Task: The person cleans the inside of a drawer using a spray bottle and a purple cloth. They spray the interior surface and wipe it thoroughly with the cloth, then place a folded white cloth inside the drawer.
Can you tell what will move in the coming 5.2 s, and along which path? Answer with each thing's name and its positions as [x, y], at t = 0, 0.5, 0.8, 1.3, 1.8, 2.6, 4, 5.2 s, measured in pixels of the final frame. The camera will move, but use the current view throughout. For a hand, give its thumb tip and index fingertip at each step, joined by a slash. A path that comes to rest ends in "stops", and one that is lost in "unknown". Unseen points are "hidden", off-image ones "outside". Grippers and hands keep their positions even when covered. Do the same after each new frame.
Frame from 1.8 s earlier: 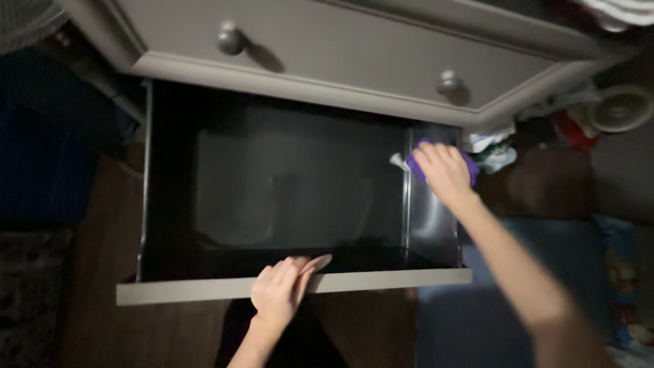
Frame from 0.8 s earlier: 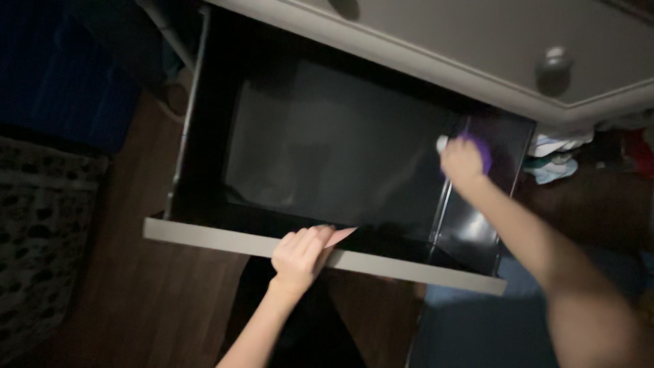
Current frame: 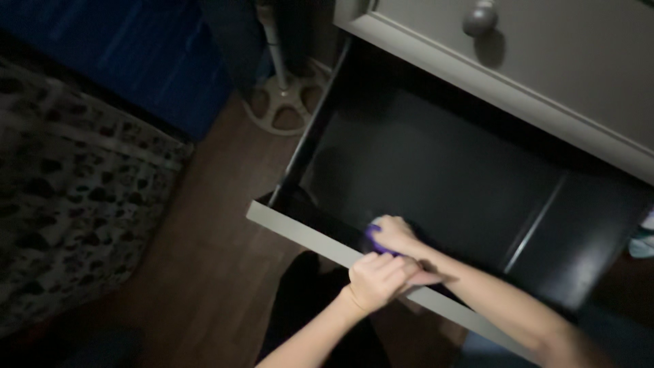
purple cloth: [378, 239] [304, 215] [351, 184] [394, 101] [324, 141] [330, 128] [473, 151] [399, 135]
round pink pad: [427, 278] [403, 286] [381, 286] [277, 201] [276, 193] [274, 188] [295, 195] [303, 191]
left hand: [421, 277]/[415, 266] [403, 284]/[399, 270] [372, 281]/[377, 267] [265, 204]/[269, 197] [263, 193]/[264, 189] [265, 189]/[264, 184] [286, 191]/[286, 189] [293, 189]/[293, 187]
right hand: [374, 230]/[377, 231] [298, 217]/[293, 207] [358, 170]/[357, 164] [377, 100]/[391, 90] [316, 157]/[320, 138] [333, 96]/[328, 94] [459, 159]/[478, 142] [387, 150]/[394, 129]

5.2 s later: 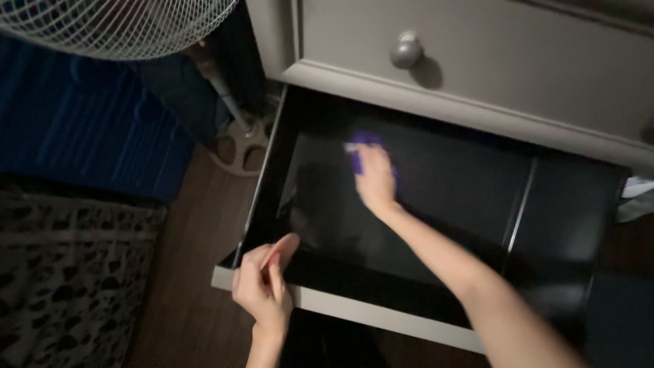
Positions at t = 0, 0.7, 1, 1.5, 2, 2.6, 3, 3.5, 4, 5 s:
purple cloth: [368, 153] [362, 246] [439, 278] [513, 230] [541, 196] [514, 315] [560, 290] [522, 172] hidden hidden
round pink pad: [283, 249] [278, 253] [277, 253] [280, 258] [271, 254] [281, 257] [285, 265] [279, 271] [284, 277] [275, 271]
left hand: [273, 250]/[272, 249] [269, 250]/[268, 250] [267, 252]/[270, 249] [270, 255]/[269, 252] [263, 254]/[263, 258] [273, 256]/[272, 253] [275, 265]/[270, 261] [273, 271]/[269, 268] [275, 274]/[275, 271] [266, 271]/[265, 268]
right hand: [361, 170]/[362, 149] [359, 261]/[337, 257] [442, 282]/[425, 283] [511, 236]/[503, 235] [519, 200]/[520, 186] [503, 313]/[494, 303] [556, 272]/[569, 260] [548, 164]/[531, 152] [512, 96]/[501, 83] [315, 90]/[302, 88]

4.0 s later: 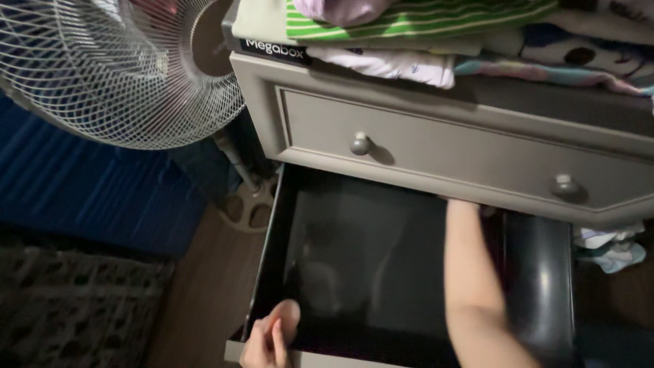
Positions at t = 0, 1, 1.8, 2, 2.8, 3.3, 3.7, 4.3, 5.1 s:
purple cloth: hidden hidden [317, 219] [372, 255] [583, 363] [544, 364] [500, 316] [440, 326] [422, 295]
round pink pad: [284, 320] [276, 315] [276, 313] [277, 313] [282, 308] [355, 330] [477, 362] [423, 348] outside
left hand: [276, 317]/[277, 315] [269, 315]/[268, 312] [269, 311]/[267, 308] [272, 312]/[270, 307] [274, 309]/[282, 308] [346, 324]/[351, 312] [467, 356]/[469, 329] [409, 338]/[423, 316] outside/[369, 350]
right hand: [479, 154]/[469, 142] [313, 153]/[302, 151] [325, 211]/[315, 208] [379, 247]/[367, 241] [603, 354]/[586, 327] [579, 353]/[550, 328] [526, 307]/[502, 296] [459, 315]/[468, 278] [445, 274]/[407, 252]

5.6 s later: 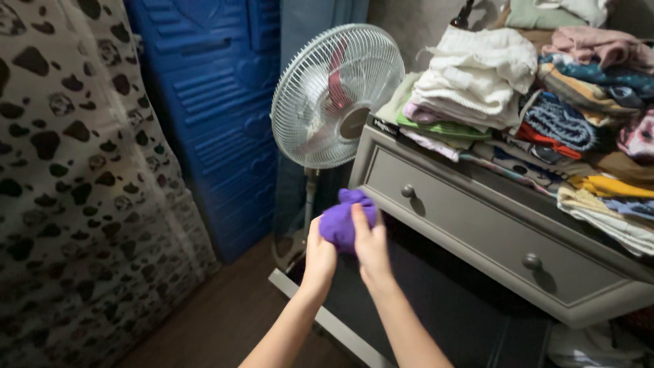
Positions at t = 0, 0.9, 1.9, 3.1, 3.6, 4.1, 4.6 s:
purple cloth: [345, 220] [375, 86] [445, 83] [431, 77] [420, 74] [429, 69] [429, 73]
left hand: [327, 218]/[338, 214] [356, 63]/[358, 60] [339, 169]/[342, 152] [341, 185]/[346, 168] [341, 186]/[346, 168] [337, 185]/[341, 169] [336, 183]/[342, 166]
right hand: [361, 207]/[357, 198] [367, 79]/[378, 68] [448, 70]/[464, 77] [422, 69]/[448, 74] [413, 76]/[438, 72] [429, 69]/[448, 63] [413, 71]/[452, 70]

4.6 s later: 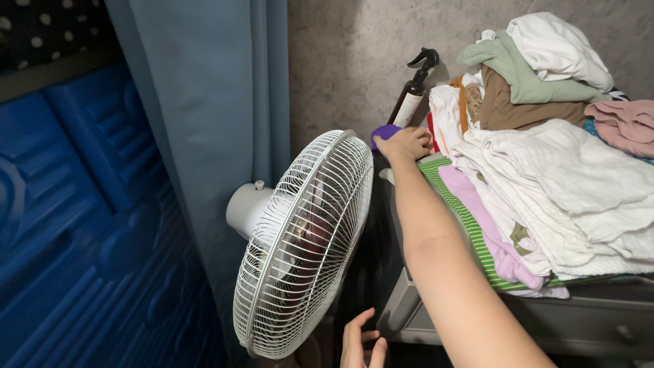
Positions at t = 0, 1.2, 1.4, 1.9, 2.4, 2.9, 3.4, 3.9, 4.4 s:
purple cloth: [387, 136] [402, 144] [402, 144] [402, 144] [402, 144] [402, 144] hidden hidden hidden
left hand: [380, 342]/[369, 309] [391, 327]/[383, 304] [417, 295]/[409, 270] [453, 240]/[412, 225] [445, 235]/[429, 248] [458, 253]/[423, 233] outside/[401, 360] outside outside
right hand: [375, 141]/[417, 129] [434, 303]/[436, 295] [525, 365]/[519, 355] [541, 272]/[517, 270] [534, 269]/[519, 269] [547, 274]/[527, 269] [646, 367]/[637, 357] outside outside

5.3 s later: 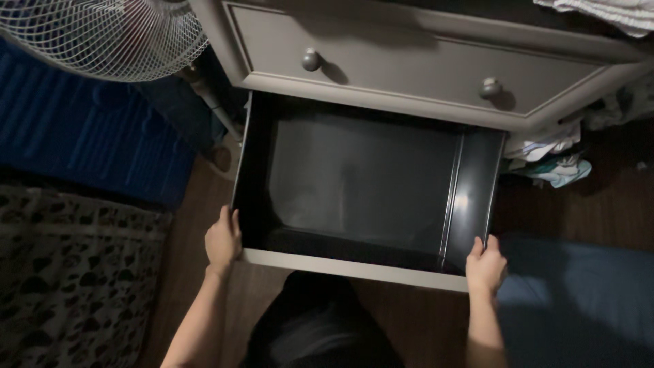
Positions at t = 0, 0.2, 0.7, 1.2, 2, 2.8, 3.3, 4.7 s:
black drawer with grey front: [363, 192] [363, 192] [364, 194] [365, 192] [370, 189] [373, 178] [372, 179] [363, 187]
left hand: [236, 211]/[232, 212] [238, 213]/[234, 211] [239, 214]/[236, 211] [240, 214]/[236, 212] [235, 193]/[229, 193] [243, 170]/[235, 161] [241, 175]/[226, 157] [386, 264]/[379, 239]
right hand: [478, 239]/[485, 237] [479, 241]/[484, 239] [479, 242]/[485, 240] [479, 243]/[486, 241] [493, 230]/[501, 228] [472, 210]/[482, 193] [424, 224]/[423, 225] [404, 225]/[401, 222]

